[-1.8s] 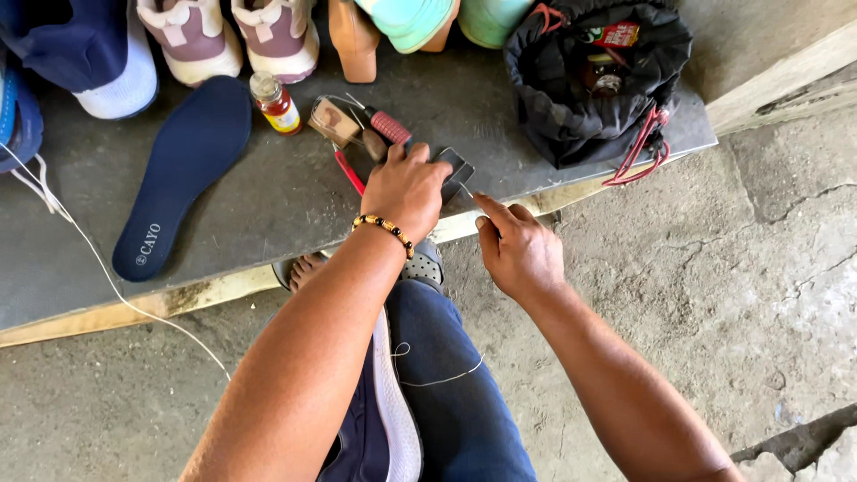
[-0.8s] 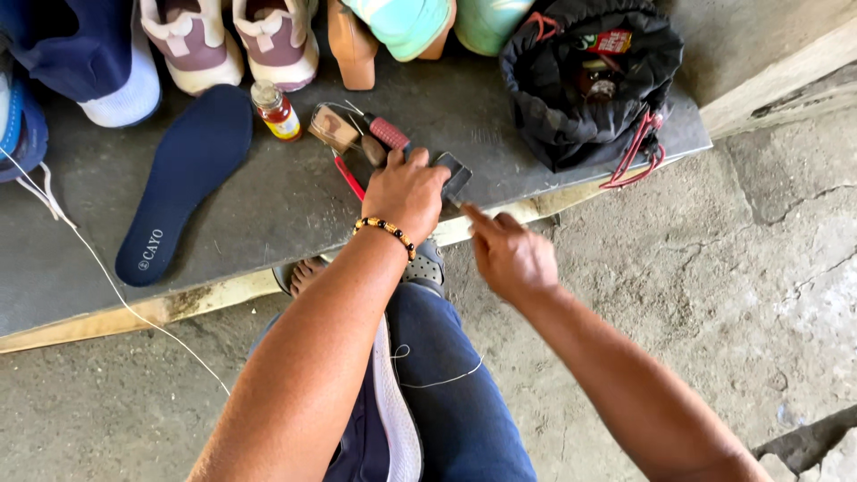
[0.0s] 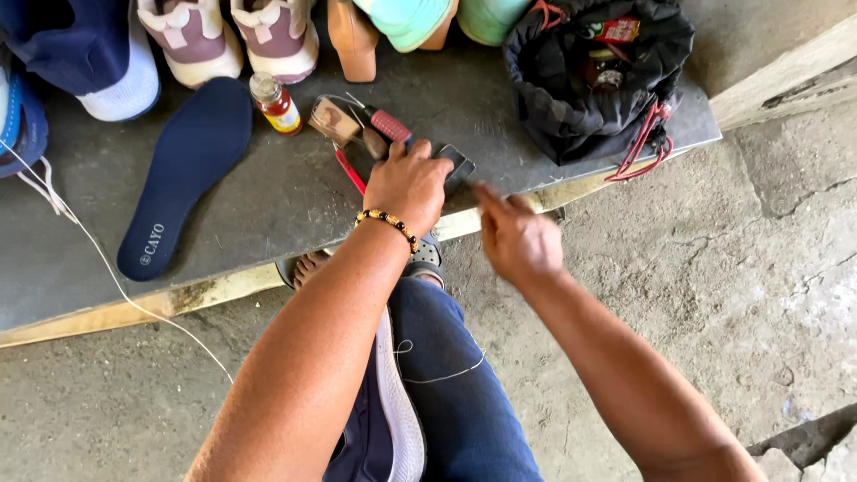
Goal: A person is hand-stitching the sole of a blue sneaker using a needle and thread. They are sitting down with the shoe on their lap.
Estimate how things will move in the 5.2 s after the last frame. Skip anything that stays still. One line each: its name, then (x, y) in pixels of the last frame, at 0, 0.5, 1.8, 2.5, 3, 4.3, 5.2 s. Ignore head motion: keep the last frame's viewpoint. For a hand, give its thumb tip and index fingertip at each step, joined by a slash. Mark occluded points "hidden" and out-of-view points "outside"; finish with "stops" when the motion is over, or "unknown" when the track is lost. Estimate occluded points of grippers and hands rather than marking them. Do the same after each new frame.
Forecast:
wooden-handled stitching awl: (482, 202) (479, 334) outside outside (450, 368) (497, 212) (500, 175)
left hand: (433, 179)/(443, 178) (428, 198)/(435, 177) outside outside/(421, 477) (422, 352)/(445, 332) (433, 219)/(447, 190) (426, 213)/(436, 199)
right hand: (483, 214)/(474, 186) (475, 340)/(464, 317) outside/(403, 475) (455, 481)/(413, 448) (427, 385)/(437, 345) (487, 224)/(484, 194) (503, 186)/(490, 175)

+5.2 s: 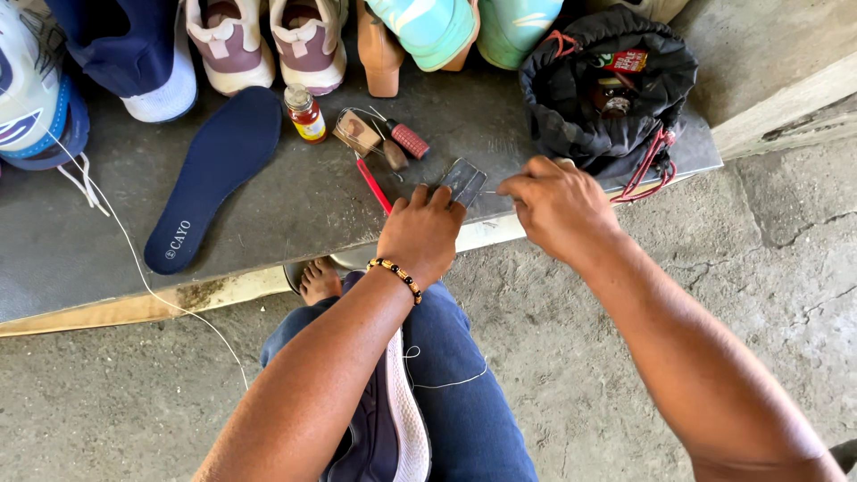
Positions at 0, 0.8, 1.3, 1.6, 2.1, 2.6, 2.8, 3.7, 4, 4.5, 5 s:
navy sneaker with white sole: (388, 412) (388, 412) (388, 412) (388, 412) (388, 412) (388, 412) (388, 412) (388, 412) (372, 395) (380, 399) (356, 404)
wooden-handled stitching awl: (516, 195) (501, 210) (543, 240) (524, 301) (502, 329) (489, 360) (487, 372) (479, 388) (451, 405) (446, 415) (456, 417)
long white thread: (181, 309) (181, 309) (181, 309) (181, 309) (181, 309) (181, 309) (181, 309) (181, 309) (181, 309) (181, 309) (420, 352)
left hand: (442, 229)/(452, 215) (448, 232)/(455, 223) (445, 233)/(455, 225) (488, 274)/(491, 254) (491, 301)/(491, 303) (485, 321)/(478, 328) (483, 334)/(477, 343) (340, 403)/(334, 417) (370, 456)/outside (398, 478)/(363, 476) outside
right hand: (518, 206)/(506, 195) (501, 225)/(505, 226) (542, 252)/(524, 229) (530, 317)/(521, 281) (493, 358)/(496, 308) (492, 369)/(472, 317) (486, 387)/(472, 331) (475, 398)/(454, 391) (440, 416)/(428, 394) (435, 428)/(418, 396) (442, 430)/(418, 381)

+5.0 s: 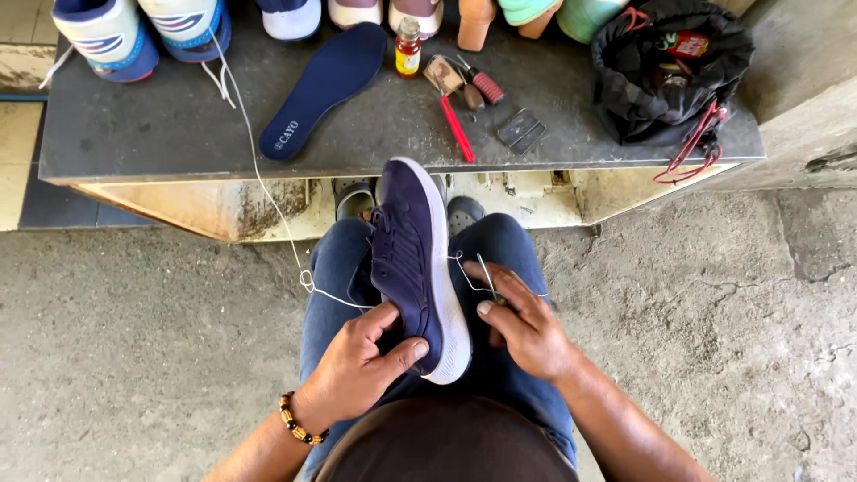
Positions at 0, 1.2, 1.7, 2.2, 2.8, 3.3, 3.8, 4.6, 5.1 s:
navy sneaker with white sole: (418, 268) (425, 309) (427, 306) (427, 312) (425, 299) (430, 298) (431, 300) (422, 301) (421, 300)
wooden-handled stitching awl: (497, 299) (753, 329) (749, 301) (746, 282) (751, 269) (851, 197) (697, 250) (484, 323) (483, 321)
long white thread: (462, 268) (561, 299) (555, 274) (536, 283) (542, 276) (539, 259) (578, 261) (308, 261) (308, 261)
left hand: (422, 342)/(406, 348) (424, 376)/(405, 374) (434, 375)/(413, 320) (390, 341)/(379, 310) (365, 216)/(341, 211) (426, 332)/(417, 301) (441, 338)/(432, 328) (431, 331)/(433, 315) (428, 332)/(430, 316)
right hand: (484, 305)/(467, 267) (740, 298)/(726, 306) (814, 235)/(802, 241) (719, 268)/(713, 283) (725, 257)/(724, 270) (784, 175)/(806, 191) (774, 228)/(755, 216) (484, 330)/(457, 302) (485, 326)/(458, 302)

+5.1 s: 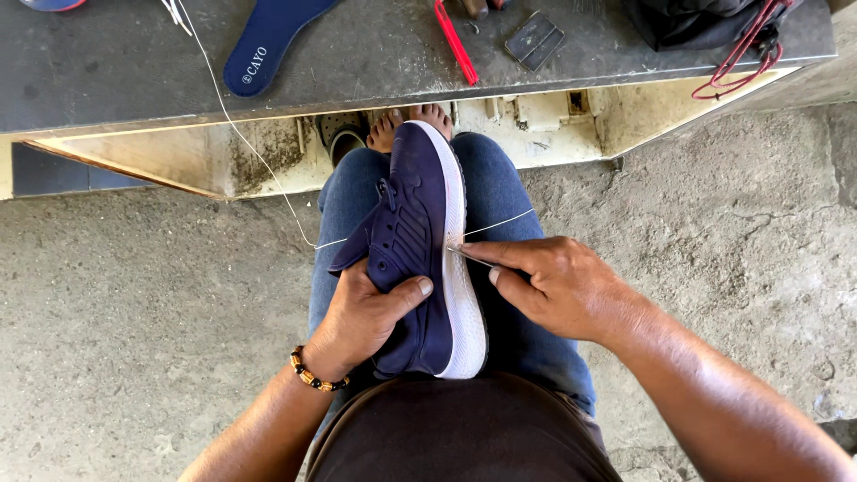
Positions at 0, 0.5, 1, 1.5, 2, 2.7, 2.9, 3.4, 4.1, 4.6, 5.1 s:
navy sneaker with white sole: (422, 248) (419, 251) (417, 249) (432, 253) (439, 254) stops
wooden-handled stitching awl: (493, 268) (476, 259) (453, 255) (483, 250) (483, 245) (476, 250) (477, 248) (475, 251) (517, 268) (496, 250) (496, 249)
long white thread: (501, 222) (501, 222) (501, 222) (501, 222) (290, 212) (297, 170) (297, 164) (295, 167) (317, 185) (349, 260) (473, 245)
left hand: (431, 282)/(433, 265) (427, 277)/(426, 266) (421, 279)/(418, 272) (406, 269)/(402, 244) (378, 264)/(382, 259) (398, 251)/(410, 237) (370, 257)/(390, 244) (417, 255)/(449, 234) (428, 257)/(433, 239) (307, 268)/(316, 254) (394, 288)/(406, 283)
right hand: (495, 274)/(463, 248) (487, 264)/(458, 259) (464, 267)/(462, 272) (483, 259)/(470, 255) (490, 252)/(492, 245) (475, 255)/(493, 253) (477, 253)/(487, 251) (472, 253)/(491, 252) (502, 288)/(507, 285) (493, 258)/(481, 245) (495, 250)/(481, 240)

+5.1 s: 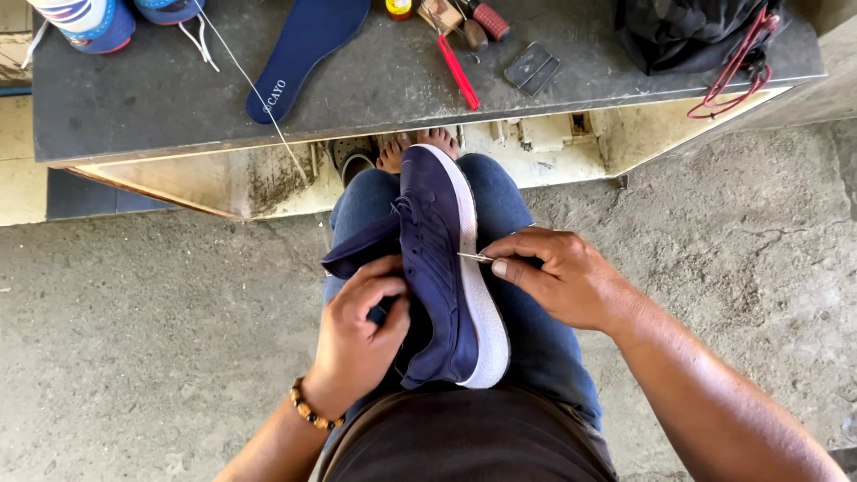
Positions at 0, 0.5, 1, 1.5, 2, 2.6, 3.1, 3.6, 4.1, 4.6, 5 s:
navy sneaker with white sole: (443, 268) (443, 266) (440, 271) (451, 377) (451, 377) (451, 377) (438, 271) stops
wooden-handled stitching awl: (498, 262) (511, 265) (652, 294) outside (562, 225) (853, 66) (504, 258) (543, 271) (503, 256) (579, 204) (593, 229)
long white thread: (475, 258) (501, 244) (542, 249) (645, 273) (504, 230) (630, 334) (449, 244) (450, 244) (445, 243) (517, 226) (508, 243)
left hand: (400, 300)/(412, 294) (420, 296)/(421, 271) (389, 289)/(388, 280) (555, 234)/(565, 237) (540, 189)/(563, 144) (545, 389)/(568, 327) (392, 308)/(397, 268) (330, 323)/(332, 343) (397, 314)/(395, 314) (436, 344)/(424, 313) (421, 337)/(410, 322)
right hand: (497, 263)/(484, 254) (509, 268)/(497, 263) (659, 280)/(595, 270) (855, 383)/(800, 376) (527, 225)/(516, 221) (801, 92)/(781, 71) (488, 266)/(486, 235) (535, 248)/(529, 257) (475, 272)/(479, 258) (548, 218)/(548, 175) (567, 234)/(568, 188)

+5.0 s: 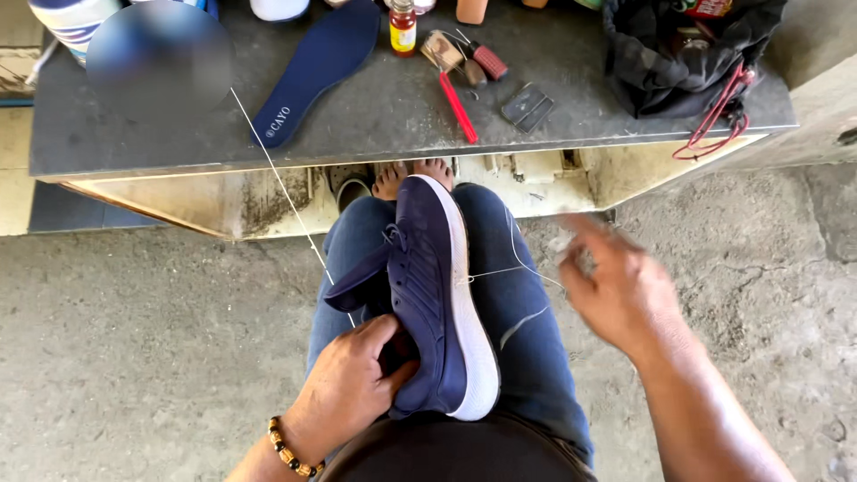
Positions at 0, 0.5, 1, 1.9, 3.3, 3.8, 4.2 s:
wooden-handled stitching awl: (584, 261) (504, 292) (491, 294) (497, 319) (478, 305) (453, 305) (475, 292)
long white thread: (502, 272) (311, 273) (315, 264) (316, 224) (316, 224) (316, 224) (321, 259)
left hand: (413, 365)/(403, 349) (388, 343)/(381, 322) (382, 333)/(377, 317) (369, 359)/(370, 332) (437, 343)/(433, 333) (436, 345)/(423, 339) (384, 347)/(383, 337)
right hand: (559, 265)/(560, 220) (498, 296)/(506, 310) (471, 298)/(487, 293) (498, 329)/(469, 300) (495, 311)/(462, 304) (476, 313)/(488, 321) (484, 298)/(482, 297)

